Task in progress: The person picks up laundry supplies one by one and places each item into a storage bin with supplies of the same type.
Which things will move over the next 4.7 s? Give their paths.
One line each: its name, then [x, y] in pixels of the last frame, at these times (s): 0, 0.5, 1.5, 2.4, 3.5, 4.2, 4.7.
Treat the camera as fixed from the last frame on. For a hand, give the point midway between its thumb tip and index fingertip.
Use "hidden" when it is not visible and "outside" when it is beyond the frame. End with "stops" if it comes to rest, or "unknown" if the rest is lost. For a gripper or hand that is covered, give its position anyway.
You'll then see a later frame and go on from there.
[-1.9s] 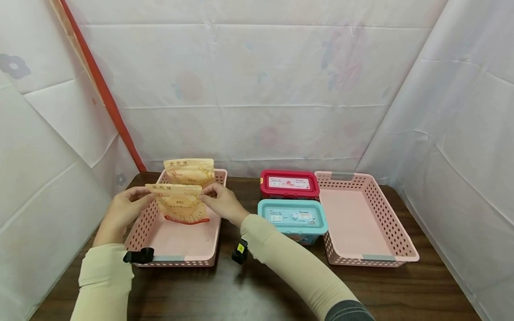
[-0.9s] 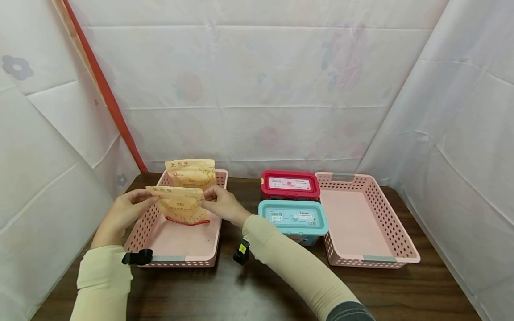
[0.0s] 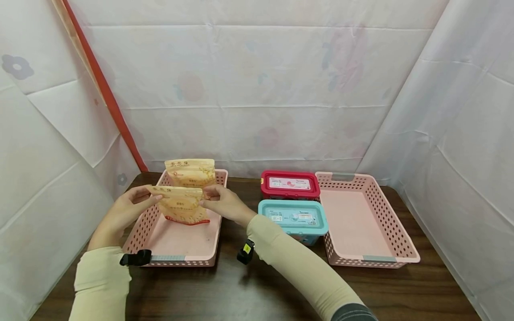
right hand: [193, 196] [194, 191] [197, 182] [220, 187] [259, 200] [280, 204] [293, 206]

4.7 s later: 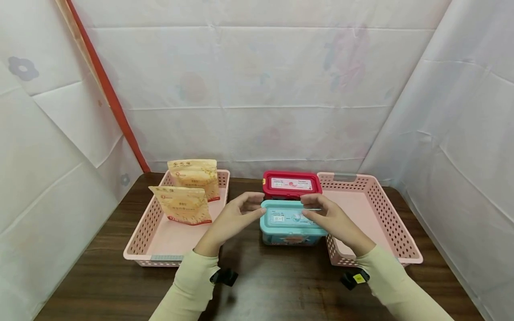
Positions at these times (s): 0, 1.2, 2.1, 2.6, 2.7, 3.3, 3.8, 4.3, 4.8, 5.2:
light blue laundry pod box: [293, 222] [293, 222] [294, 222] [294, 221] [295, 221] [286, 223] [279, 225] stops
left hand: [258, 204] [261, 205] [258, 210] [259, 211] [258, 211] [249, 213] [241, 214] stops
right hand: [296, 206] [318, 207] [316, 211] [316, 211] [316, 212] [306, 212] [299, 214] stops

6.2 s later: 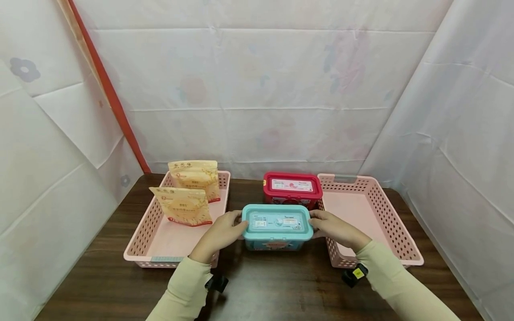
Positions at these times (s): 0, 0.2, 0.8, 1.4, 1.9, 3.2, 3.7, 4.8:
light blue laundry pod box: [277, 226] [277, 225] [278, 222] [279, 214] [281, 210] [313, 200] [331, 196] [363, 194]
left hand: [241, 219] [241, 218] [239, 213] [238, 203] [238, 199] [269, 187] [287, 184] [319, 182]
right hand: [299, 219] [300, 219] [302, 217] [306, 208] [309, 204] [344, 196] [361, 194] unknown

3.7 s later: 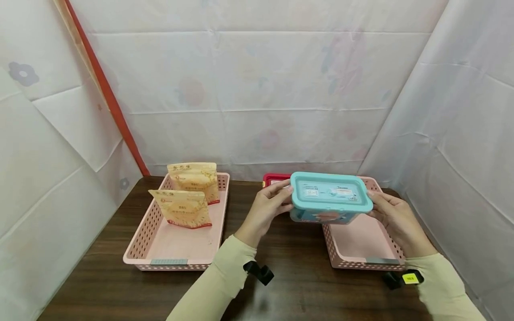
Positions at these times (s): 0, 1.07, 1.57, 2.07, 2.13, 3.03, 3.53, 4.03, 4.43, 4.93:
light blue laundry pod box: [330, 197] [361, 194] [371, 191] [368, 192] [368, 192] [361, 195] [358, 198] stops
left hand: [286, 185] [318, 182] [330, 181] [329, 181] [328, 181] [324, 190] [322, 194] stops

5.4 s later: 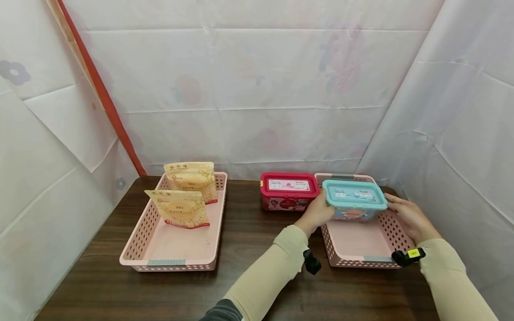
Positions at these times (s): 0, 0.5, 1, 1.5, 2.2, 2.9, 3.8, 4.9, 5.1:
left hand: [325, 195] [325, 198] [326, 198] [323, 195] [311, 189] [281, 177] [258, 173] [257, 177] [257, 178]
right hand: [381, 197] [381, 197] [382, 197] [382, 192] [373, 185] [337, 181] [315, 179] [308, 181] [308, 181]

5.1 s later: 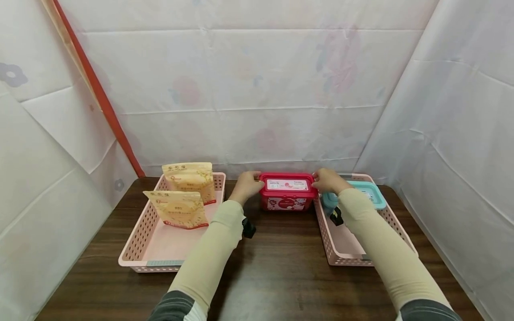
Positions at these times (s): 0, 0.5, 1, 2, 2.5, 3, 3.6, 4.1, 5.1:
red laundry pod box: [288, 191] [286, 192] [282, 200] [275, 210] [273, 214] [273, 219] [273, 225] stops
left hand: [256, 178] [254, 180] [248, 188] [241, 200] [239, 204] [238, 210] [237, 216] [237, 218] [235, 220]
right hand: [307, 180] [305, 185] [301, 192] [296, 201] [296, 205] [296, 210] [296, 216] stops

